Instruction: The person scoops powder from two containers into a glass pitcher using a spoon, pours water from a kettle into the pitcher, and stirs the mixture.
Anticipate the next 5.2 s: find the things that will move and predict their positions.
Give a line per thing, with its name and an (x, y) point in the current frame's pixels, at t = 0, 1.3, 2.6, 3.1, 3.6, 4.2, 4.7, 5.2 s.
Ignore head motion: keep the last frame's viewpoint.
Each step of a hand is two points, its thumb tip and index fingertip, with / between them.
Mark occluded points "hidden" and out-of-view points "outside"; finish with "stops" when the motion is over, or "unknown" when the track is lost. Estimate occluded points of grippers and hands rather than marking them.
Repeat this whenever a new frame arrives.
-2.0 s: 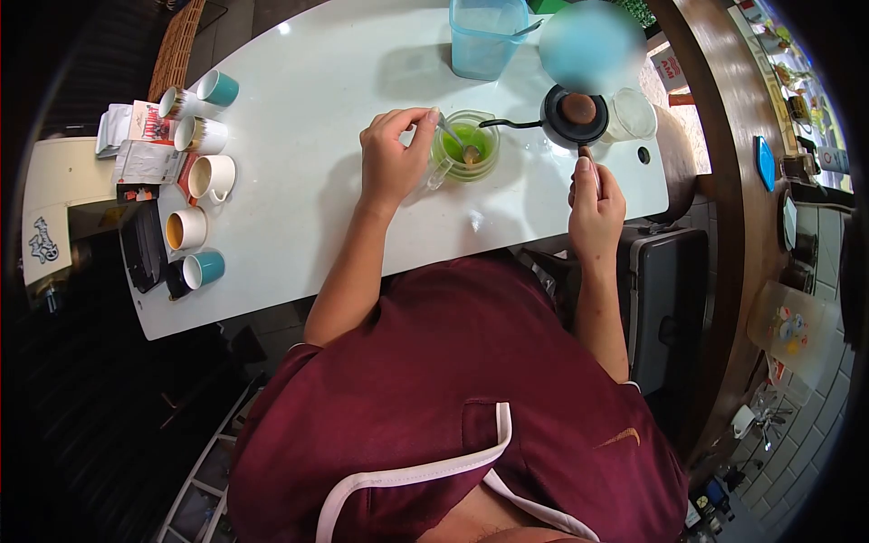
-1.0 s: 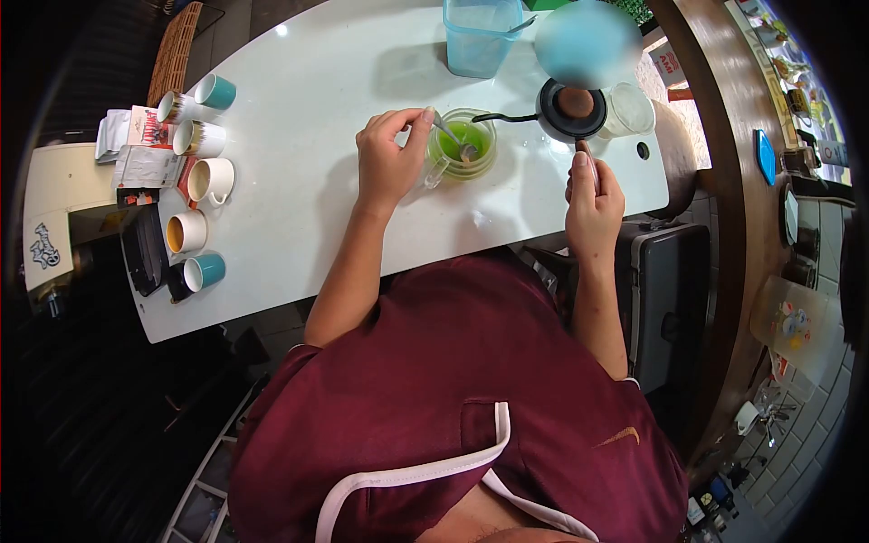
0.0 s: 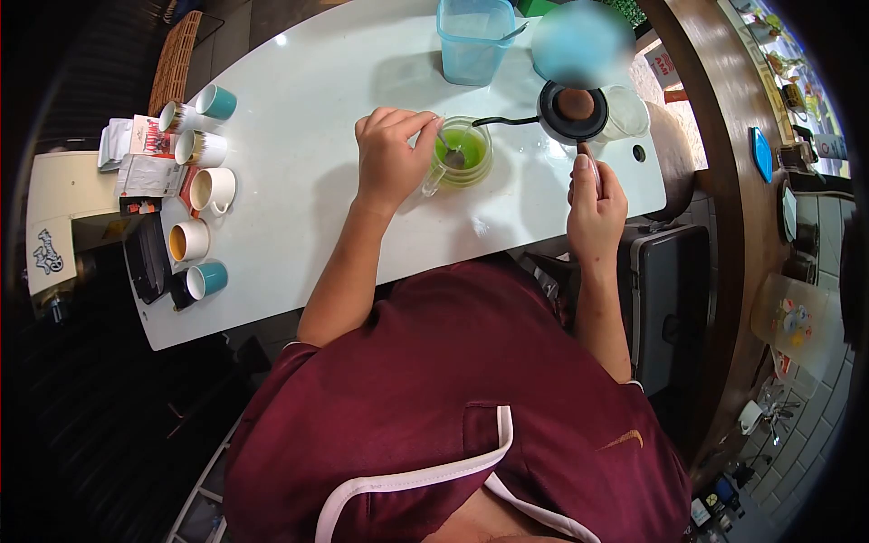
black gooseneck kettle: (572, 113) (584, 112) (571, 109) (573, 110) (574, 107) (574, 111) (572, 132) (568, 141)
right hand: (580, 157)/(573, 153) (594, 154)/(581, 169) (583, 149)/(572, 162) (586, 150)/(574, 162) (586, 149)/(574, 158) (587, 151)/(573, 163) (591, 165)/(576, 182) (582, 168)/(571, 184)

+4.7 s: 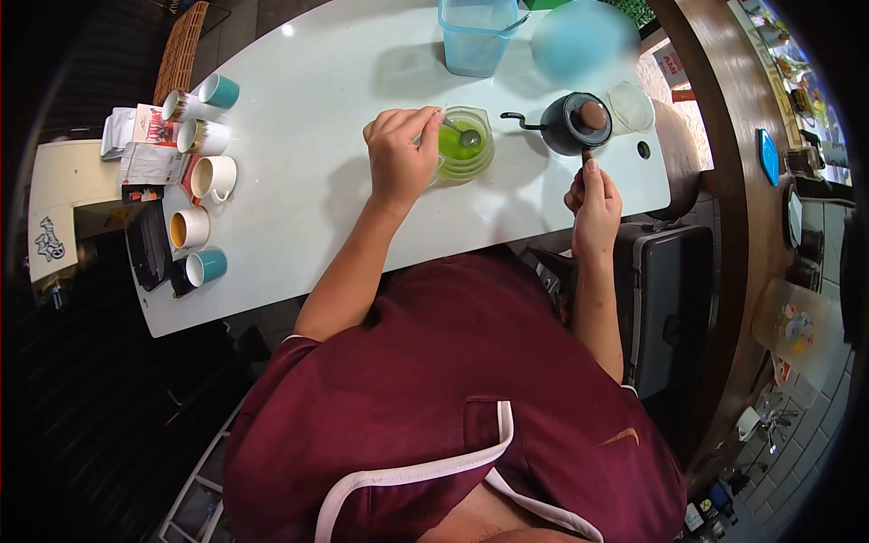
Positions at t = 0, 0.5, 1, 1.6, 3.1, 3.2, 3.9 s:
small metal spoon: (456, 130) (446, 141) (446, 139) (446, 131) (474, 135) (472, 130) (459, 133)
left hand: (439, 114)/(438, 111) (437, 116)/(433, 114) (430, 115)/(430, 111) (381, 146)/(380, 142) (424, 168)/(429, 167) (423, 167)/(428, 166) (427, 161)/(429, 173)
right hand: (593, 159)/(577, 176) (584, 162)/(573, 178) (578, 163)/(563, 176) (456, 104)/(462, 76) (483, 125)/(482, 116) (481, 124)/(480, 115) (479, 136)/(475, 125)

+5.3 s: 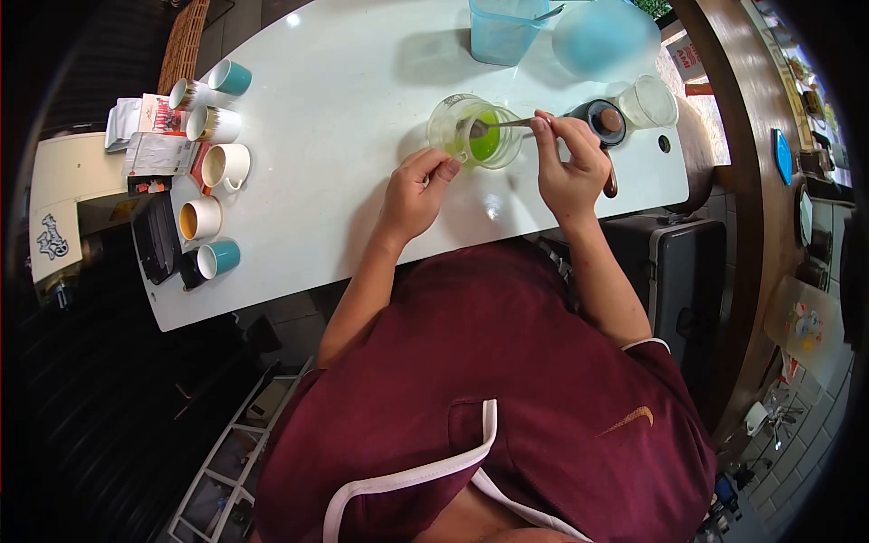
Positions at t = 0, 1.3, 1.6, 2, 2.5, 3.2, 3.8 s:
small metal spoon: (505, 125) (498, 136) (506, 123) (502, 122) (498, 128) (468, 133) (432, 155)
glass pitcher: (474, 132) (473, 129) (473, 131) (474, 134) (469, 138) (446, 151) (417, 162)
left hand: (456, 159)/(451, 165) (454, 158)/(450, 161) (452, 158)/(450, 164) (450, 160)/(449, 164) (447, 161)/(449, 165) (418, 164)/(426, 181) (394, 170)/(396, 193)
right hand: (533, 121)/(539, 113) (520, 127)/(524, 119) (525, 122)/(531, 115) (524, 123)/(531, 115) (516, 129)/(522, 119) (477, 133)/(478, 123) (448, 149)/(446, 138)

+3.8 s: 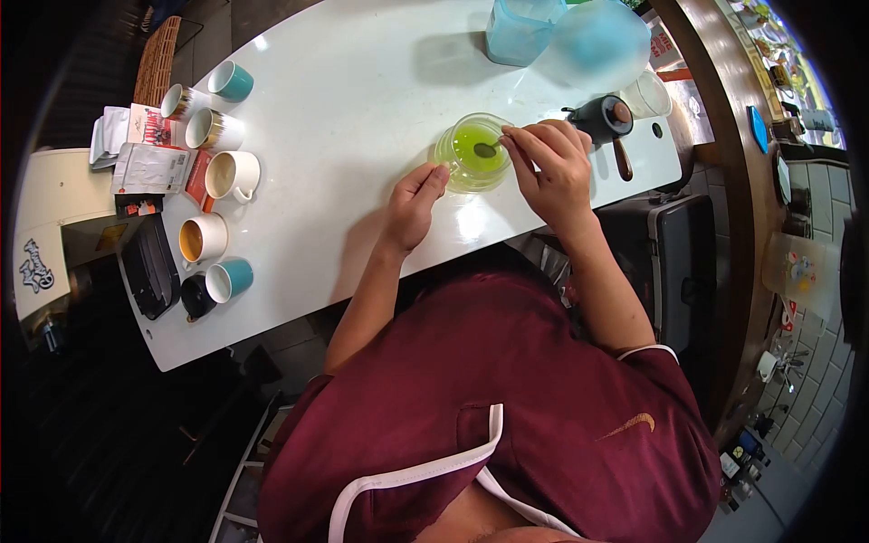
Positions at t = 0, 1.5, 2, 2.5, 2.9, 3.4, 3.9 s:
small metal spoon: (494, 145) (607, 129) (608, 128) (600, 122) (596, 117) (594, 117) (579, 130)
glass pitcher: (474, 153) (554, 153) (555, 151) (549, 146) (547, 142) stops
left hand: (442, 164)/(444, 187) (515, 159)/(514, 191) (516, 157)/(514, 188) (508, 150)/(507, 182) (507, 143)/(507, 175) (502, 138)/(501, 169) (507, 141)/(497, 168)
right hand: (507, 140)/(508, 129) (624, 147)/(638, 137) (625, 148)/(639, 136) (619, 144)/(635, 132) (614, 142)/(630, 132) (612, 143)/(627, 132) (592, 152)/(605, 138)

